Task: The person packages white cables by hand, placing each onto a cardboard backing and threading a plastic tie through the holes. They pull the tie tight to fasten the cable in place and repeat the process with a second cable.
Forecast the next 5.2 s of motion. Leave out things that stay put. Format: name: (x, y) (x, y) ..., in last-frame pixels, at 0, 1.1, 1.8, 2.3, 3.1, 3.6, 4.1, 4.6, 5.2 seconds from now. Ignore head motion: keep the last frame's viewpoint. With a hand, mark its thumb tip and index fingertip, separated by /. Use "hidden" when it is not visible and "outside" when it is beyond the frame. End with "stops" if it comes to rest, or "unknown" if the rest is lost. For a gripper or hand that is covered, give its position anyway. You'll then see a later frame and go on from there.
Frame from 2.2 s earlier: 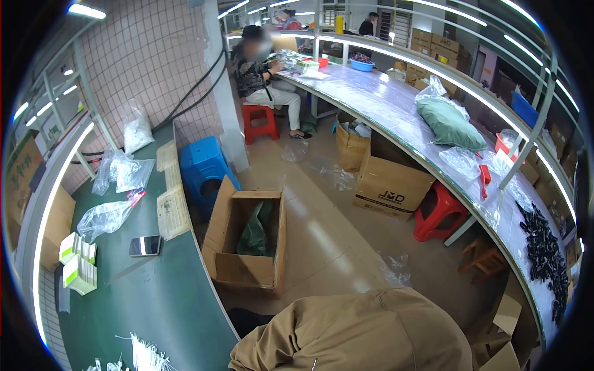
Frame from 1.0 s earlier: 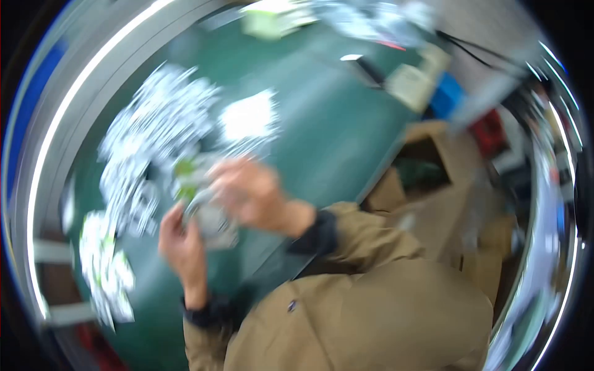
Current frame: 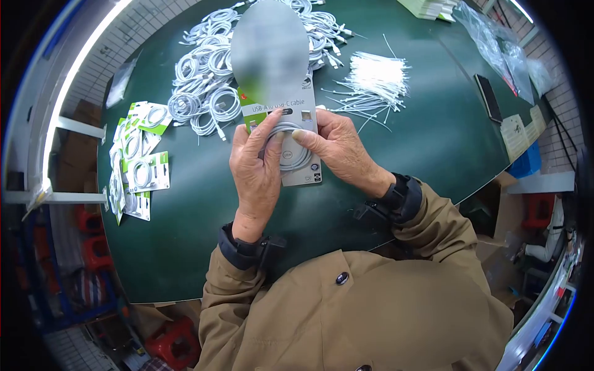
green and white backing card with coiled white cable: (281, 133) (309, 128) (316, 128) (316, 127) (311, 127) (288, 144) (293, 146) (289, 141) (287, 140)
left hand: (281, 136)/(278, 110) (312, 166)/(316, 151) (329, 158)/(323, 148) (327, 157)/(324, 149) (304, 150)/(303, 136) (280, 158)/(283, 145) (288, 164)/(288, 147) (286, 146)/(267, 112) (281, 137)/(255, 131)
right hand: (296, 132)/(288, 123) (317, 116)/(314, 114) (320, 116)/(318, 111) (315, 117)/(317, 107) (326, 106)/(320, 97) (306, 175)/(296, 165) (304, 180)/(299, 172) (299, 149)/(290, 116) (303, 138)/(300, 122)

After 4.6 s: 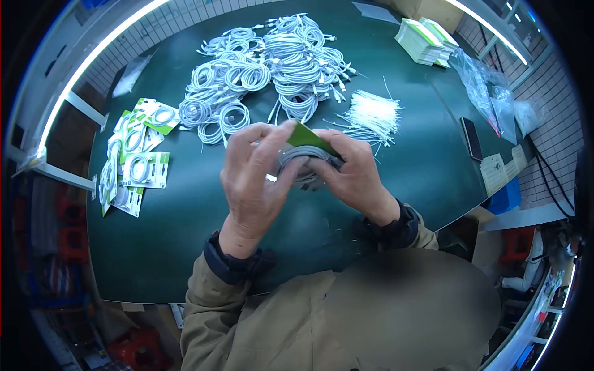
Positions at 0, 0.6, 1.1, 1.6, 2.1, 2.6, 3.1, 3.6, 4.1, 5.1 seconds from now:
green and white backing card with coiled white cable: (302, 156) (296, 157) (295, 168) (289, 161) (297, 171) (302, 184) (283, 155) stops
white plastic zip tie: hidden hidden hidden hidden hidden hidden hidden (347, 154) (338, 153) (375, 140)
left hand: (298, 160)/(291, 128) (292, 153)/(271, 144) (285, 160)/(280, 155) (278, 158)/(274, 145) (298, 173)/(290, 158) (299, 185)/(303, 174) (280, 164)/(280, 148) (278, 165)/(275, 150) (275, 166)/(276, 150) (280, 169)/(280, 155)
right hand: (307, 165)/(304, 135) (310, 157)/(308, 143) (305, 166)/(303, 157) (342, 146)/(340, 133) (346, 147)/(351, 143) (351, 140)/(350, 136) (356, 136)/(354, 132) (357, 149)/(354, 142) (345, 148)/(347, 144) (371, 102)/(374, 105)

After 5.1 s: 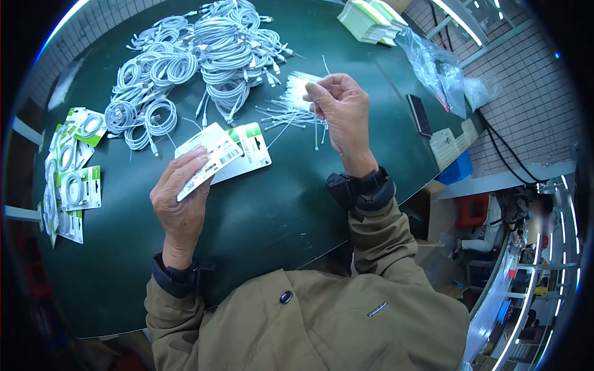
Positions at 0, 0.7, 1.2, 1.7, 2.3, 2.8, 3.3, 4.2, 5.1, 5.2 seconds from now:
white plastic zip tie: (316, 125) (271, 132) (262, 126) (262, 104) (266, 138) (280, 157) (268, 175) stops
left hand: (209, 171)/(207, 156) (217, 175)/(213, 157) (219, 176)/(213, 158) (221, 176)/(216, 158) (223, 176)/(215, 159) (224, 175)/(207, 168) (228, 176)/(212, 174) (234, 178)/(227, 178) (237, 180)/(227, 187) (238, 180)/(229, 186)
right hand: (309, 83)/(313, 86) (263, 110)/(254, 103) (252, 132)/(250, 129) (253, 130)/(254, 130) (252, 139)/(253, 133) (248, 157)/(250, 149) (241, 172)/(241, 166) (246, 172)/(247, 166) (239, 176)/(239, 171) (240, 176)/(239, 169)

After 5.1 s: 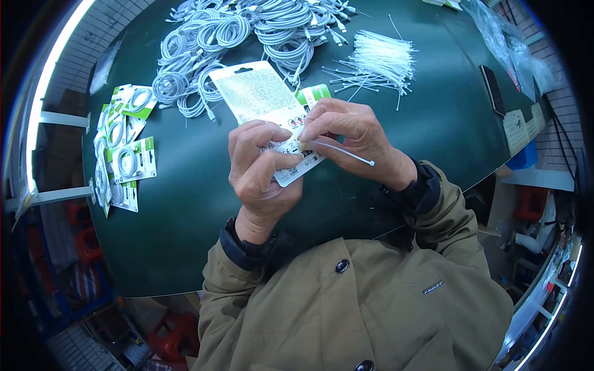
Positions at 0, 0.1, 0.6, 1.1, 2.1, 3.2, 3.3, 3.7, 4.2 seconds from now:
green and white backing card with coiled white cable: (268, 121) (270, 122) (269, 121) (275, 123) (339, 157) (295, 148) (295, 150) (302, 154) (303, 133)
white plastic zip tie: (340, 149) (342, 148) (344, 167) (344, 149) (365, 106) hidden hidden (306, 148) (312, 134)
left hand: (305, 150)/(293, 159) (306, 150)/(296, 158) (306, 150)/(293, 157) (310, 148)/(298, 152) (329, 149)/(313, 142) (265, 115)/(271, 111) (268, 116)/(272, 112) (282, 121)/(283, 114) (295, 126)/(288, 107)
right hand: (308, 146)/(308, 141) (309, 146)/(308, 139) (311, 151)/(311, 145) (314, 147)/(310, 139) (346, 134)/(339, 138) (325, 134)/(318, 129) (318, 145)/(307, 143) (317, 145)/(311, 142) (318, 142)/(322, 135)

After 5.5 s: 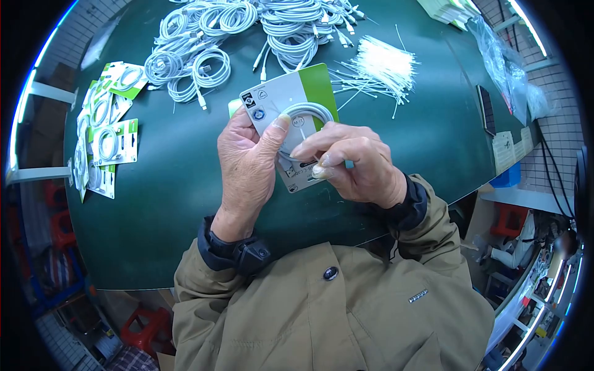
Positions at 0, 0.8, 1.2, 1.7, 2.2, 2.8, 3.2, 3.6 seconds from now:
green and white backing card with coiled white cable: (294, 128) (312, 146) (310, 146) (307, 143) (308, 143) stops
white plastic zip tie: (305, 141) (318, 124) (317, 110) (311, 132) (312, 129) (313, 129) (322, 131) (320, 134)
left hand: (282, 117)/(278, 97) (309, 133)/(304, 108) (306, 132)/(302, 107) (303, 129)/(296, 104) unknown
right hand: (306, 173)/(324, 160) (318, 125)/(329, 113) (322, 121)/(316, 109) (326, 144)/(315, 131) (325, 134)/(316, 126) (322, 132)/(317, 127) (323, 125)/(322, 119) (329, 133)/(325, 125)

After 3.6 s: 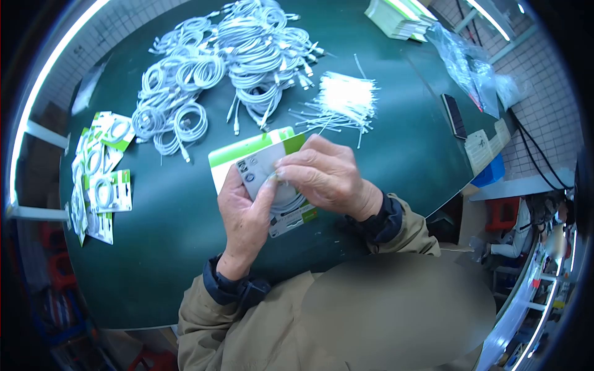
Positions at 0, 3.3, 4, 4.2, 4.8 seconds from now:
green and white backing card with coiled white cable: (278, 184) hidden (263, 172) (261, 158) (255, 156)

